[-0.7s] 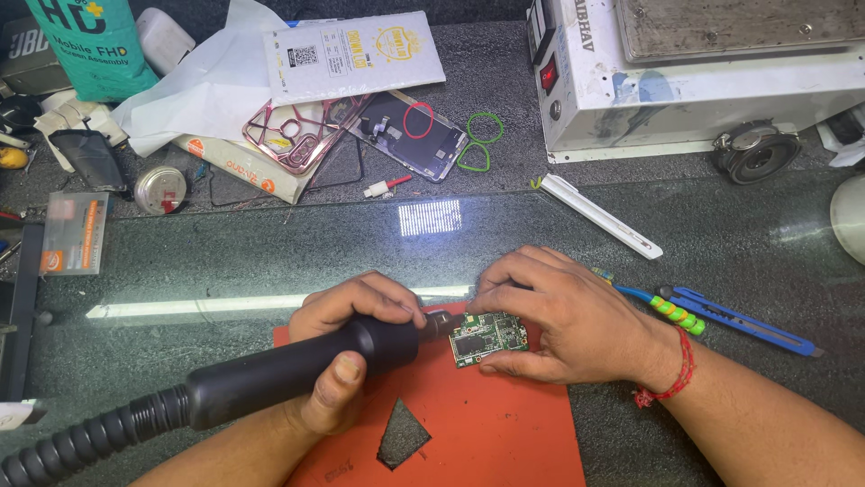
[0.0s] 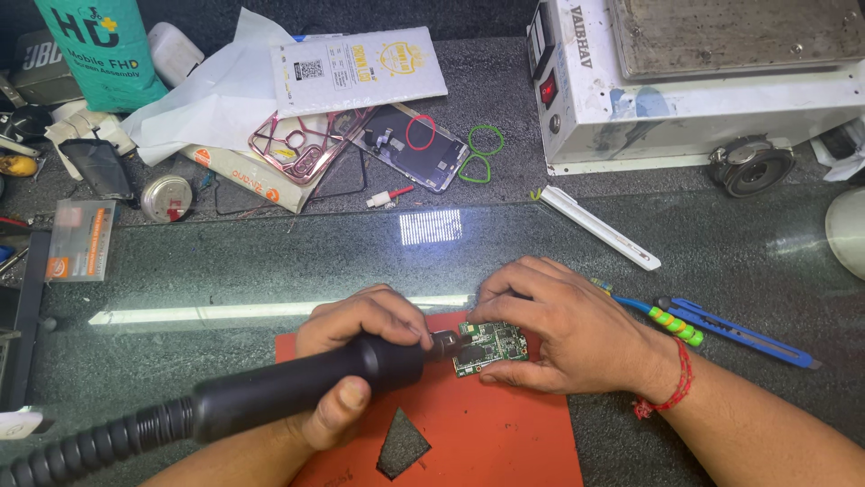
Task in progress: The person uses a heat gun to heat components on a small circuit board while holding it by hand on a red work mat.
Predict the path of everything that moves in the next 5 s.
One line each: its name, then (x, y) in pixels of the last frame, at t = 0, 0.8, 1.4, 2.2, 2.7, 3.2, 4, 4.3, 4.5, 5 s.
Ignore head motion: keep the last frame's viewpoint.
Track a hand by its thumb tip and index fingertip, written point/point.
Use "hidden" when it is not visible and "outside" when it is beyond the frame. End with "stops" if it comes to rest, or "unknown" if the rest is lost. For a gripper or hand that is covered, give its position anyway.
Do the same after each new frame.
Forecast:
black heat gun with ribbed hose: (314, 383) (315, 378) (326, 365) (320, 359) (321, 360) (307, 380) (307, 381) (314, 385) (308, 373) (311, 366)
left hand: (356, 391)/(409, 341) (362, 382)/(407, 332) (359, 370)/(406, 327) (347, 357)/(398, 323) (351, 364)/(398, 328) (348, 389)/(397, 351) (357, 384)/(399, 341) (361, 389)/(407, 341) (355, 372)/(400, 327) (362, 373)/(400, 336)

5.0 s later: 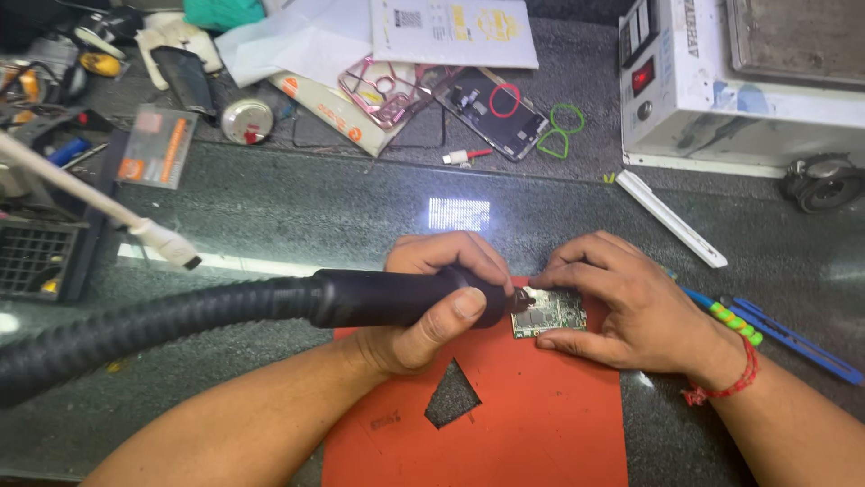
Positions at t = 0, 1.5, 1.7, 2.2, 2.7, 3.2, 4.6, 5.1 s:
black heat gun with ribbed hose: (409, 299) (405, 320) (408, 323) (410, 323) (403, 329) (405, 337) (398, 308) (398, 306)
left hand: (472, 308)/(491, 286) (467, 319)/(487, 297) (471, 336)/(491, 309) (473, 344)/(487, 314) (475, 351)/(493, 309) (468, 365)/(493, 320) (455, 322)/(470, 307) (453, 329)/(473, 319)
right hand: (545, 343)/(538, 285) (549, 347)/(547, 293) (550, 348)/(545, 292) (541, 347)/(537, 294) (543, 350)/(539, 292) (543, 350)/(535, 294) (529, 346)/(520, 293) (527, 352)/(516, 294)

